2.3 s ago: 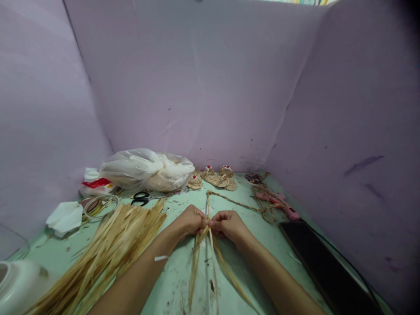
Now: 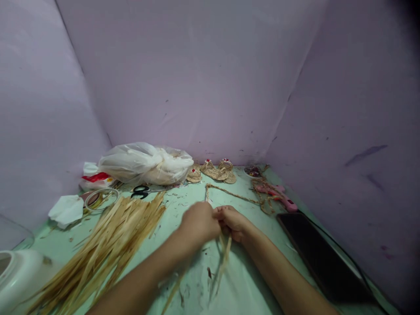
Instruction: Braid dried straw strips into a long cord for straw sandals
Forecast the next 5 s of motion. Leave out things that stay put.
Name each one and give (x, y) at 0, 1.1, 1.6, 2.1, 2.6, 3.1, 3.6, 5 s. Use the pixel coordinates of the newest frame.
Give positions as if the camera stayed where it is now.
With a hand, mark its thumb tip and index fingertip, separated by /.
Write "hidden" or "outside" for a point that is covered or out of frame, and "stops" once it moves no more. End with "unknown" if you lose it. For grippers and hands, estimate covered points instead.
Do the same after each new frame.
braided straw cord: (207, 197) (208, 202) (208, 202) (209, 202) (206, 201) (205, 202) (207, 199) (206, 206)
right hand: (212, 219)/(213, 219) (211, 221)/(211, 222) (214, 222)/(213, 224) (210, 236)/(205, 233) (209, 216)/(205, 220) (209, 225)/(209, 227) (212, 225)/(211, 223) (208, 235)/(205, 236)

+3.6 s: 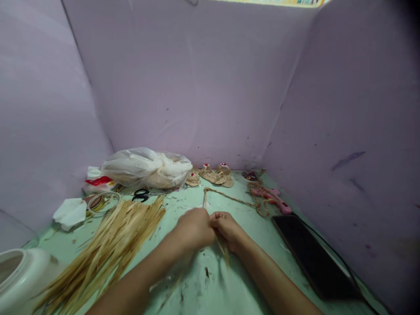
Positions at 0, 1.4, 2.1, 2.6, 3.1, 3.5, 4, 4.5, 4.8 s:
braided straw cord: (205, 201) (204, 208) stops
right hand: (210, 227)/(209, 225) (205, 236)/(203, 237) (202, 227)/(206, 230) (206, 229)/(206, 231) (206, 230)/(206, 231) (207, 231)/(206, 233) (210, 240)/(208, 238) (213, 227)/(216, 232) (207, 232)/(207, 233)

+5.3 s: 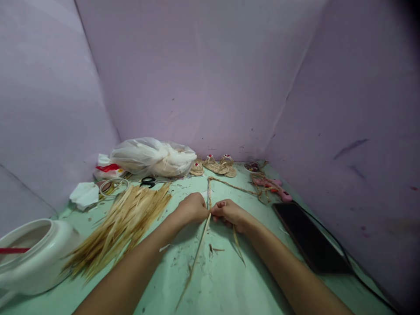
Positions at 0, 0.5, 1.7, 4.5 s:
right hand: (211, 213)/(214, 217) (213, 216)/(212, 215) (214, 229)/(212, 228) (213, 226)/(210, 226)

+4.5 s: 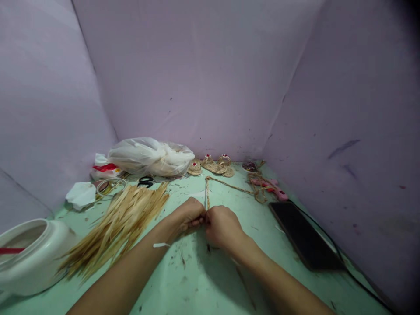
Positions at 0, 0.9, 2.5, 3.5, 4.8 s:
right hand: (210, 225)/(207, 225) (226, 206)/(226, 204) (207, 217)/(208, 214) (204, 235)/(206, 238) (206, 220)/(210, 224)

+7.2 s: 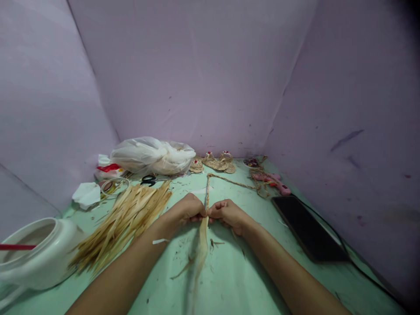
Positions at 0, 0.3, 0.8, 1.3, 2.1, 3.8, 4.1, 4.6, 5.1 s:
single dried straw strip: (201, 254) (217, 256) (237, 251) (238, 235) hidden hidden hidden hidden hidden
left hand: (205, 216)/(203, 218) (211, 217)/(206, 219) (215, 217)/(213, 218) (212, 215)/(213, 218) (207, 217)/(205, 217) unknown
right hand: (209, 214)/(209, 216) (212, 216)/(211, 216) (213, 214)/(212, 215) (210, 212)/(214, 216) (213, 222)/(210, 223) (211, 219)/(209, 216) (211, 217)/(213, 217) (213, 220)/(211, 222) (212, 231)/(209, 233)

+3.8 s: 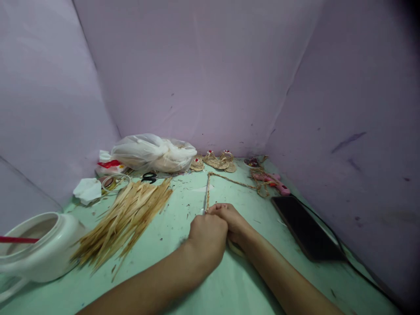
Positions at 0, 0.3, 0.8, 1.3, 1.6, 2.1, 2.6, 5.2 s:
right hand: (211, 217)/(209, 214) (211, 215)/(213, 215) (213, 218)/(211, 220) (211, 228)/(209, 231) (217, 208)/(215, 214) (212, 221)/(214, 224) (213, 219)/(213, 219) (210, 227)/(206, 230)

